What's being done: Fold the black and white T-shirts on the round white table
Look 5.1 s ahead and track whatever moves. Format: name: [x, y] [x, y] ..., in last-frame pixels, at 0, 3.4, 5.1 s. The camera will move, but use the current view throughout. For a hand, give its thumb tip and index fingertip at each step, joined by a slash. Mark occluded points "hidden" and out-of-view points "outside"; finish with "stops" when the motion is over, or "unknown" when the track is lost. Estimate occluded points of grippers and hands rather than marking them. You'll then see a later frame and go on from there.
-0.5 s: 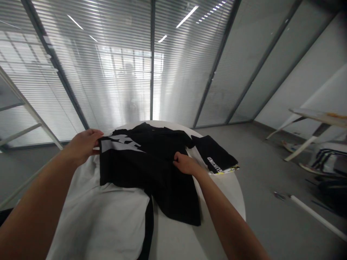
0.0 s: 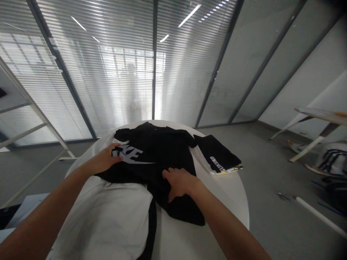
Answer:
black Nike T-shirt: [153, 165] [152, 177] [155, 180]
left hand: [124, 157]/[122, 145] [130, 128]/[128, 122] unknown
right hand: [170, 202]/[164, 179] [161, 164]/[161, 158] [195, 140]/[197, 143]

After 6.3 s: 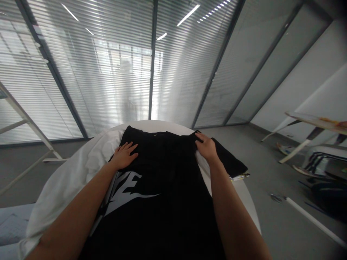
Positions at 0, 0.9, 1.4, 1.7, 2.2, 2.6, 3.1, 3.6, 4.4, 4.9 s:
right hand: [198, 141]/[194, 133] [185, 146]/[179, 143] [195, 142]/[196, 136] unknown

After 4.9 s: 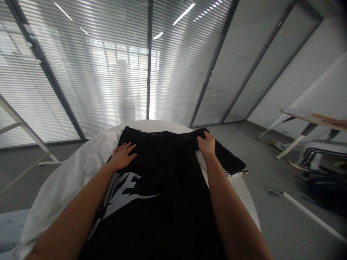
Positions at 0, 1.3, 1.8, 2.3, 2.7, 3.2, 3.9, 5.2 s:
black Nike T-shirt: [153, 188] [152, 188] [153, 189] [152, 189] [153, 189] [149, 189] [145, 192] [139, 190]
left hand: [136, 154]/[135, 145] [136, 153]/[135, 145] [136, 153]/[135, 145] [139, 152]/[138, 147] [138, 153]/[138, 148] [139, 139]/[142, 133] [143, 144]/[143, 137] [123, 153]/[125, 149]

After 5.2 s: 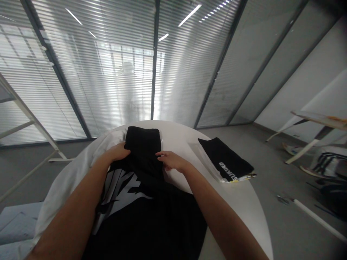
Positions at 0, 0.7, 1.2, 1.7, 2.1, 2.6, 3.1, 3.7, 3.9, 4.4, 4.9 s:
black Nike T-shirt: [144, 189] [147, 188] [153, 187] [156, 188] [158, 189] [168, 186] [175, 182] [171, 181] [169, 177] [165, 172] [169, 167]
left hand: [129, 152]/[131, 148] [136, 145]/[138, 141] [144, 151]/[146, 147] [144, 161]/[147, 157] [140, 169]/[144, 158] [159, 170]/[163, 167] [162, 170]/[167, 168] [164, 146]/[168, 143] [158, 142]/[160, 133] [155, 143]/[153, 135] [164, 163]/[162, 157]
right hand: [159, 159]/[155, 156] [168, 156]/[162, 151] [174, 153]/[171, 149] [177, 152]/[173, 148] [178, 152]/[174, 147] [188, 147]/[185, 143] [188, 147]/[186, 145] [181, 160]/[180, 146] [181, 163]/[181, 149] [184, 165]/[187, 154] [195, 152]/[194, 146]

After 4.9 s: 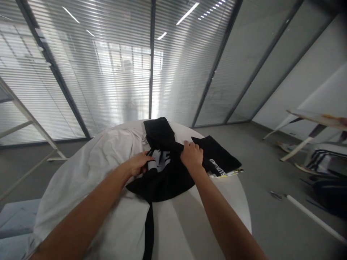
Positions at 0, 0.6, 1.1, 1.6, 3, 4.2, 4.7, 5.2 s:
left hand: [157, 160]/[156, 154] [143, 160]/[147, 152] [146, 159]/[148, 161] [146, 159]/[148, 160] [143, 160]/[148, 155] [145, 161]/[148, 161] [148, 165]/[151, 153] [152, 173]/[157, 164]
right hand: [186, 149]/[186, 144] [181, 172]/[180, 158] [182, 167]/[182, 164] [176, 163]/[182, 164] [186, 156]/[189, 149] [181, 174]/[186, 166] [192, 161]/[191, 156] [187, 161]/[187, 160]

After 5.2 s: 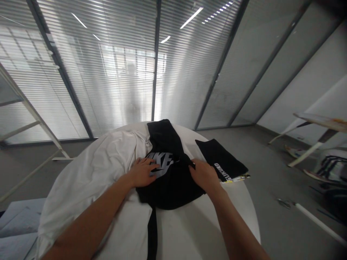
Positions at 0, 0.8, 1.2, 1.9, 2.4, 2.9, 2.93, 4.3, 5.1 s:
left hand: [155, 176]/[161, 167] [155, 164]/[158, 162] [151, 160]/[153, 155] [160, 177]/[163, 162] [165, 172]/[169, 166] [162, 162]/[164, 163] [161, 162]/[162, 161] [154, 180]/[167, 175] [156, 166]/[158, 166]
right hand: [191, 165]/[191, 164] [167, 180]/[162, 172] [185, 181]/[184, 172] [198, 166]/[198, 160] [191, 178]/[192, 165] [191, 169]/[191, 164] [191, 169]/[191, 165] [179, 180]/[176, 171] [185, 199]/[187, 191]

